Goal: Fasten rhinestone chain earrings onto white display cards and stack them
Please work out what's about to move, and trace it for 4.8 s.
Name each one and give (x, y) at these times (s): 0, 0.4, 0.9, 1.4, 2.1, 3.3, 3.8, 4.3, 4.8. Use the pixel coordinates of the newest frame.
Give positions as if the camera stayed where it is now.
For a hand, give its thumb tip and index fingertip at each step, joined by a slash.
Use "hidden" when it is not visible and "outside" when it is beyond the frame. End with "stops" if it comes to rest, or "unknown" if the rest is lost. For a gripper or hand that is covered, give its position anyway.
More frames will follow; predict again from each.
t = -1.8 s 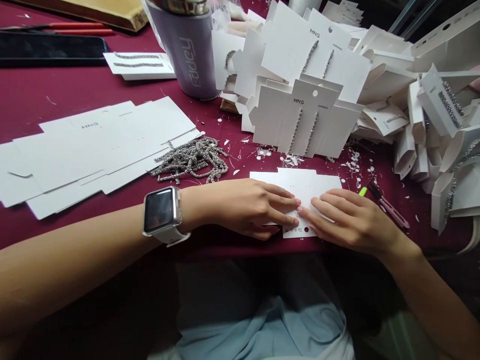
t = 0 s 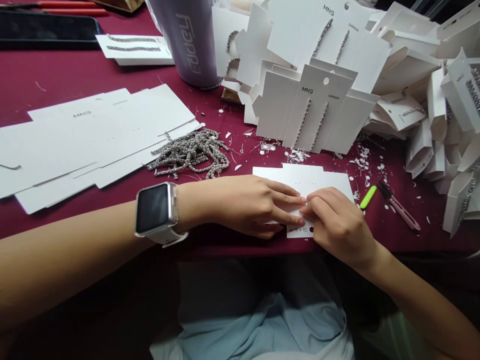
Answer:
left hand: (276, 228)/(304, 225) (277, 227)/(303, 224) (276, 227)/(305, 224) (275, 226)/(302, 226) (279, 229)/(301, 222) (282, 223)/(290, 222) (294, 225)/(307, 215) (294, 233)/(315, 223) (292, 234)/(317, 223)
right hand: (315, 207)/(305, 219) (313, 207)/(304, 217) (310, 214)/(305, 214) (307, 216)/(300, 216) (327, 166)/(329, 175) (265, 130)/(269, 137) (312, 168)/(311, 170) (329, 201)/(324, 206) (327, 209)/(319, 212)

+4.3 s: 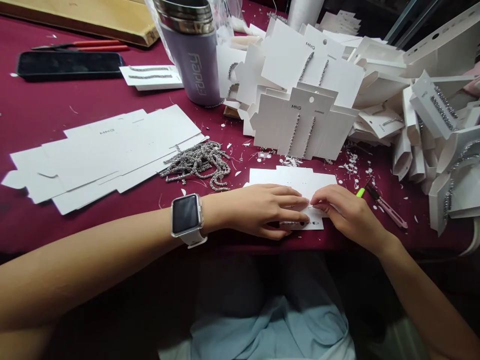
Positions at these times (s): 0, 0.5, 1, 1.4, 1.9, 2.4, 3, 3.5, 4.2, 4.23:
right hand: (319, 202)/(314, 206) (318, 209)/(311, 212) (319, 205)/(312, 213) (317, 206)/(312, 215) (314, 205)/(313, 217) (312, 211)/(308, 207) (316, 211)/(311, 207) (312, 210)/(307, 207) (370, 165)/(365, 172) (377, 159)/(370, 169)

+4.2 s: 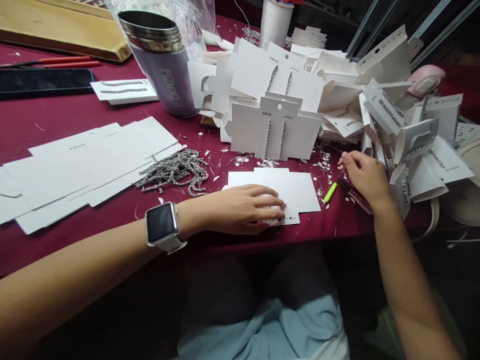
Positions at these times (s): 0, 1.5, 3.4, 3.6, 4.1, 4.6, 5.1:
white earring display card: (274, 194) (272, 189) (271, 189) (269, 189) (262, 192) stops
left hand: (268, 225)/(284, 219) (258, 218)/(284, 209) (270, 278)/(277, 272) (260, 225)/(264, 223) (256, 223)/(260, 222) (254, 214)/(258, 230) (254, 217)/(259, 231)
right hand: (343, 156)/(339, 165) (336, 159)/(326, 152) (298, 183)/(296, 187) (280, 199)/(276, 201) (276, 205)/(269, 205) stops

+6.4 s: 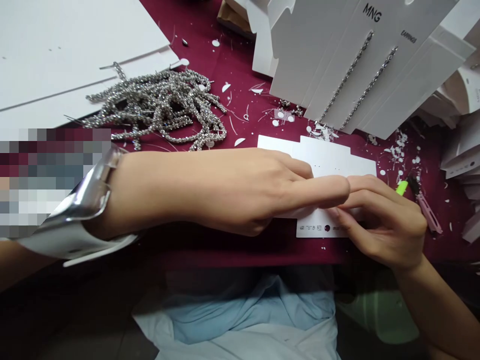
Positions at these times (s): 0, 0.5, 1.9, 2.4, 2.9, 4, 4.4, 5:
right hand: (330, 209)/(334, 212) (327, 210)/(330, 211) (336, 232)/(334, 231) (345, 209)/(346, 195) (350, 213)/(330, 208) (341, 201)/(330, 212) (333, 199)/(328, 212) (338, 199)/(330, 214)

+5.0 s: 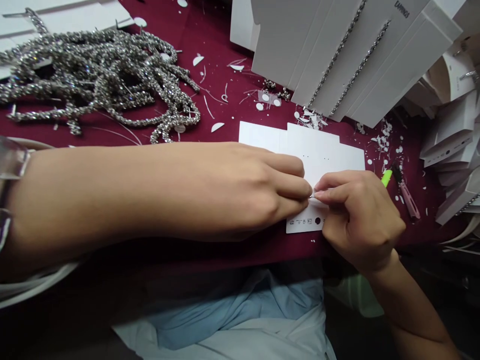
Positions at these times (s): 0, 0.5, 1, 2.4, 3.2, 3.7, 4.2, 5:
white earring display card: (305, 174) (303, 175) (304, 175) (303, 174) (303, 174) (304, 174) (312, 180) (319, 179)
left hand: (294, 212)/(296, 237) (293, 212)/(291, 242) (284, 216)/(285, 240) (289, 213)/(284, 233) (288, 213)/(282, 223) (284, 216)/(290, 208) (302, 219)/(305, 225) (319, 205)/(308, 214)
right hand: (328, 191)/(320, 207) (329, 191)/(319, 207) (328, 192)/(319, 205) (326, 193)/(318, 206) (333, 197)/(318, 208) (330, 195)/(317, 208) (337, 198)/(339, 205) (318, 203)/(313, 213)

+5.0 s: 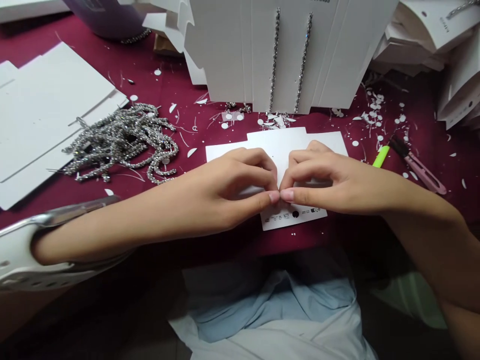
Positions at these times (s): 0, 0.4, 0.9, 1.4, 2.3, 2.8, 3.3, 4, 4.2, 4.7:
left hand: (282, 200)/(281, 209) (284, 197)/(278, 210) (283, 196)/(275, 211) (283, 196)/(276, 212) (284, 196)/(274, 209) (283, 197)/(272, 209) (286, 197)/(272, 211) (280, 195)/(275, 208) (283, 201)/(272, 215) (280, 199)/(273, 213)

